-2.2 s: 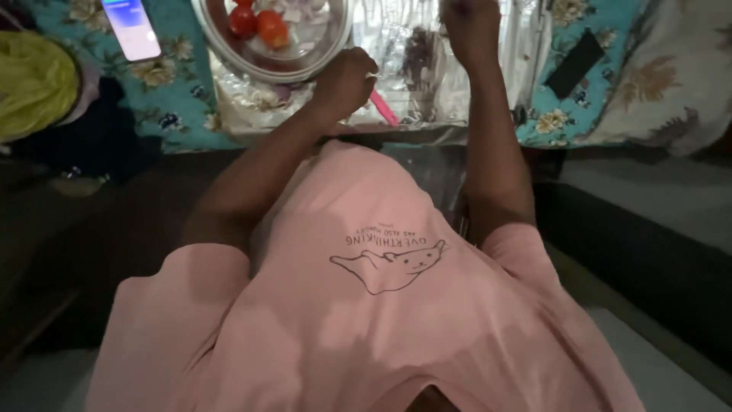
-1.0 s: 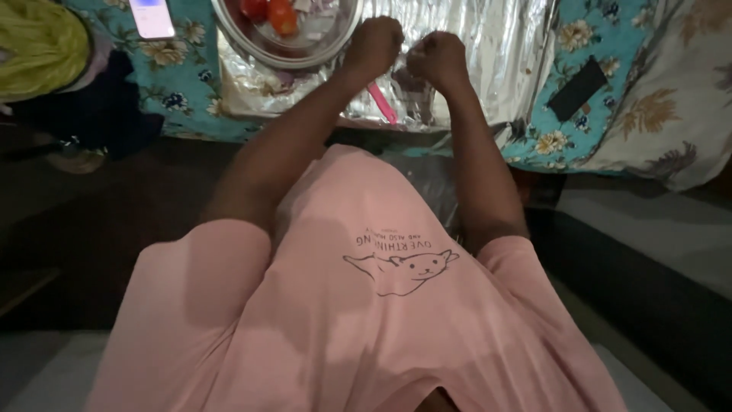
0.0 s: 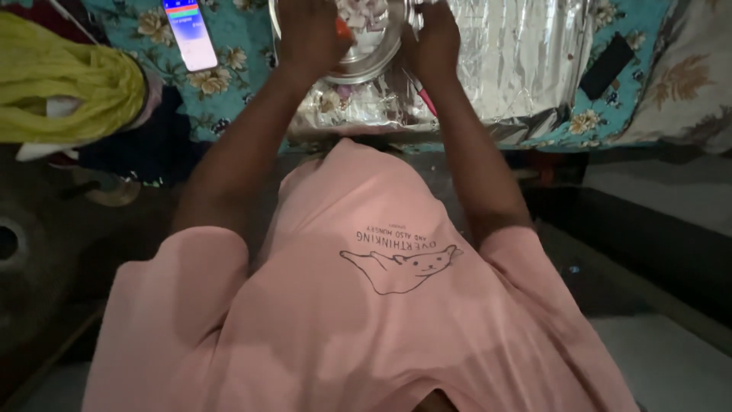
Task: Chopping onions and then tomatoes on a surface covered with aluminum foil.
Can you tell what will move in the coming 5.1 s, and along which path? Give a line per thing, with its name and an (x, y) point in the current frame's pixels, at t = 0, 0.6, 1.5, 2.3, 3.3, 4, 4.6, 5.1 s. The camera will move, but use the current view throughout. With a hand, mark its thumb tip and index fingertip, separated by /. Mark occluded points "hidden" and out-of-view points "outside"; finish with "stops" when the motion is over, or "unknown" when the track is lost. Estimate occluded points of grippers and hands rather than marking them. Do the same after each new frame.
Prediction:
pink-handled knife: (424, 96) (411, 81) (453, 56) (429, 54) (464, 76) (448, 40) (462, 43) (463, 44)
red tomato: (324, 26) (396, 27) (504, 16) (502, 8) (502, 22) (494, 21) (498, 25) (499, 27)
round steel bowl: (342, 18) (342, 16) outside stops
right hand: (401, 24)/(414, 9) (416, 102)/(425, 93) (445, 77)/(451, 56) (428, 55)/(431, 51) (450, 77)/(467, 66) (427, 53)/(443, 32) (433, 54)/(460, 36) (445, 61)/(464, 33)

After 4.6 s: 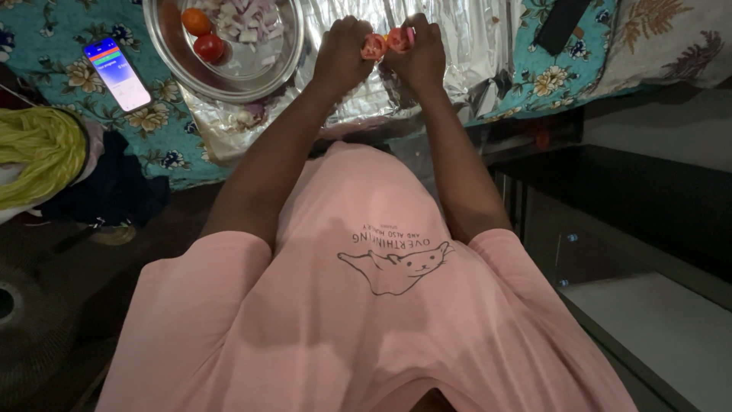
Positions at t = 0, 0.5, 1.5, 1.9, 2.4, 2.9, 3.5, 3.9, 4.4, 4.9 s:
pink-handled knife: (411, 35) (410, 38) (391, 67) (409, 88) (421, 41) (401, 66) (391, 58) (389, 58) (384, 66) (377, 64)
red tomato: (384, 44) (384, 45) (374, 44) (371, 47) stops
tomato half: hidden hidden (399, 44) (399, 44) (411, 40) stops
left hand: (374, 54)/(369, 35) (375, 56)/(372, 31) (374, 56)/(372, 29) (369, 57)/(367, 33) (362, 57)/(359, 32) (361, 52)/(360, 23) (364, 52)/(361, 21) (361, 53)/(362, 24) (366, 56)/(364, 28) (368, 57)/(364, 30)
right hand: (385, 51)/(408, 28) (397, 58)/(410, 25) (391, 87)/(393, 83) (402, 92)/(407, 83) (407, 50)/(420, 21) (399, 78)/(397, 60) (389, 72)/(394, 62) (389, 77)/(395, 64) (381, 82)/(386, 65) (377, 85)/(378, 64)

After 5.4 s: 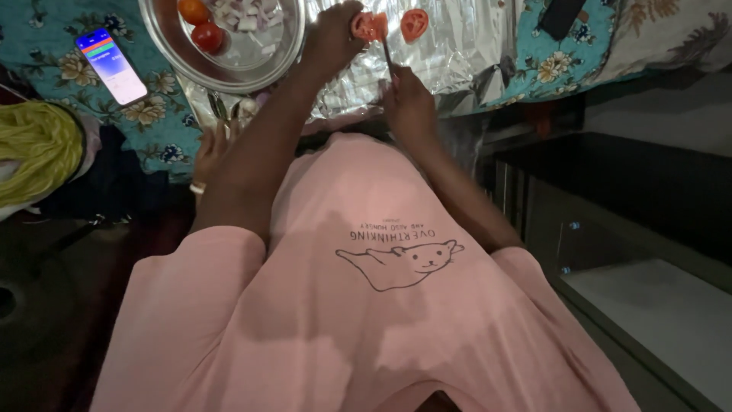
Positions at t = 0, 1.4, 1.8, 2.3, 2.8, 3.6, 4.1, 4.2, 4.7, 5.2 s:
pink-handled knife: (389, 62) (374, 51) (372, 50) (385, 66) (376, 53) (373, 52) (370, 38) (372, 41) (402, 90) (377, 27)
left hand: (366, 44)/(360, 13) (368, 38)/(360, 18) (368, 35)/(362, 20) (366, 36)/(362, 19) (360, 31)/(356, 16) (368, 42)/(360, 24) (365, 35)/(362, 30) (364, 35)/(363, 30) (359, 35)/(359, 15) (361, 39)/(361, 21)
right hand: (387, 85)/(392, 70) (374, 66)/(378, 55) (372, 61)/(371, 50) (387, 92)/(390, 77) (380, 83)/(383, 66) (372, 72)/(375, 54) (365, 63)/(367, 45) (369, 74)/(373, 53) (398, 96)/(402, 84) (368, 42)/(378, 12)

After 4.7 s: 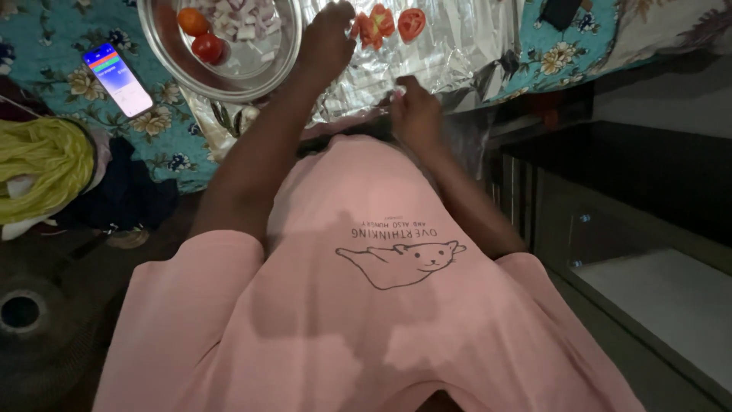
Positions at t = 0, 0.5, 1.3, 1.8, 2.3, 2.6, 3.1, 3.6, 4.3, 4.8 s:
pink-handled knife: (398, 87) (370, 25) (385, 66) (376, 63) (367, 50) (376, 69) (370, 57) (374, 64) (374, 56) (381, 73)
red tomato: (373, 26) (361, 26) (360, 50) (359, 41) (363, 39) (366, 40) (368, 39) stops
left hand: (353, 34)/(352, 14) (356, 37)/(354, 20) (364, 59)/(346, 49) (356, 52)/(354, 33) (360, 41)/(359, 34) (361, 43)/(360, 29) (364, 43)/(361, 39) (361, 47)/(355, 38) stops
right hand: (394, 93)/(398, 81) (362, 41)/(371, 9) (375, 71)/(378, 69) (381, 93)/(381, 59) (367, 85)/(372, 48) (373, 103)/(381, 69) (368, 89)/(372, 54) (374, 97)/(378, 63) (372, 86)/(376, 50) (377, 105)/(383, 69)

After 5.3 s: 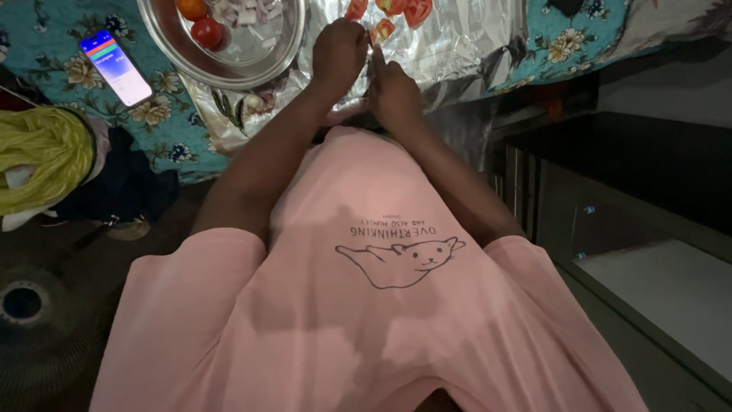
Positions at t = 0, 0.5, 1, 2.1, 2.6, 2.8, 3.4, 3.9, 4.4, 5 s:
pink-handled knife: (373, 48) (390, 57) (385, 41) (369, 35) (375, 32) (376, 35) (375, 40) (373, 43) (365, 37) (375, 49)
red tomato: (377, 32) (388, 32) (359, 4) (367, 7) (371, 13) (368, 10) (365, 18) stops
left hand: (365, 38)/(359, 39) (368, 35)/(369, 32) (357, 15)/(351, 10) (359, 10)/(350, 11) (366, 14)/(357, 18) (364, 14)/(355, 18) (360, 33)/(359, 6) (353, 24)/(351, 21) (357, 23)/(350, 26) (352, 24)/(349, 27)
right hand: (372, 84)/(376, 46) (383, 92)/(393, 54) (381, 83)/(387, 42) (370, 66)/(373, 33) (376, 62)/(378, 31) (379, 71)/(382, 38) (377, 71)/(381, 37) (374, 68)/(378, 37) (370, 68)/(370, 35) (377, 79)/(379, 47)

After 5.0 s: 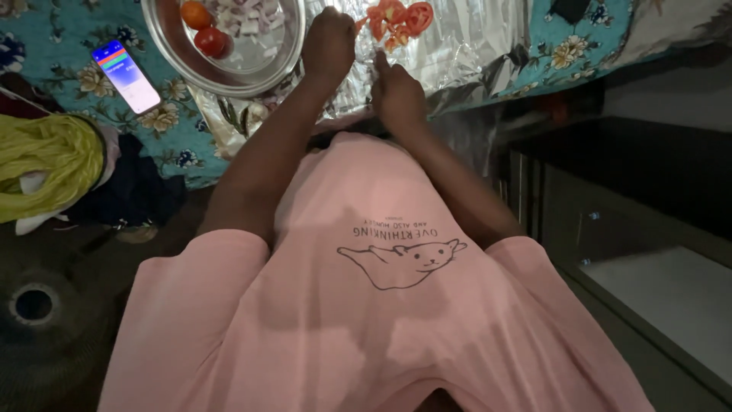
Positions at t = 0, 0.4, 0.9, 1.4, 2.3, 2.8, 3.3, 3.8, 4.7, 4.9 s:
pink-handled knife: (375, 53) (369, 51) (401, 53) (408, 52) (372, 54) (357, 45) (373, 63) (391, 52) (408, 48) (396, 51)
red tomato: (363, 23) (360, 26) (381, 18) (386, 14) (349, 30) (351, 28) (354, 25) (368, 25) (359, 25) (357, 25)
left hand: (353, 29)/(349, 32) (355, 28)/(347, 33) (370, 12)/(371, 2) (375, 8)/outside (348, 40)/(334, 25) (347, 43)/(347, 27) (349, 42)/(347, 32) (351, 33)/(358, 10) unknown
right hand: (377, 82)/(378, 51) (376, 84)/(376, 52) (395, 86)/(403, 54) (406, 84)/(412, 53) (377, 85)/(380, 46) (364, 79)/(360, 45) (375, 101)/(379, 61) (390, 89)/(395, 48) (407, 87)/(415, 50) (395, 84)/(400, 48)

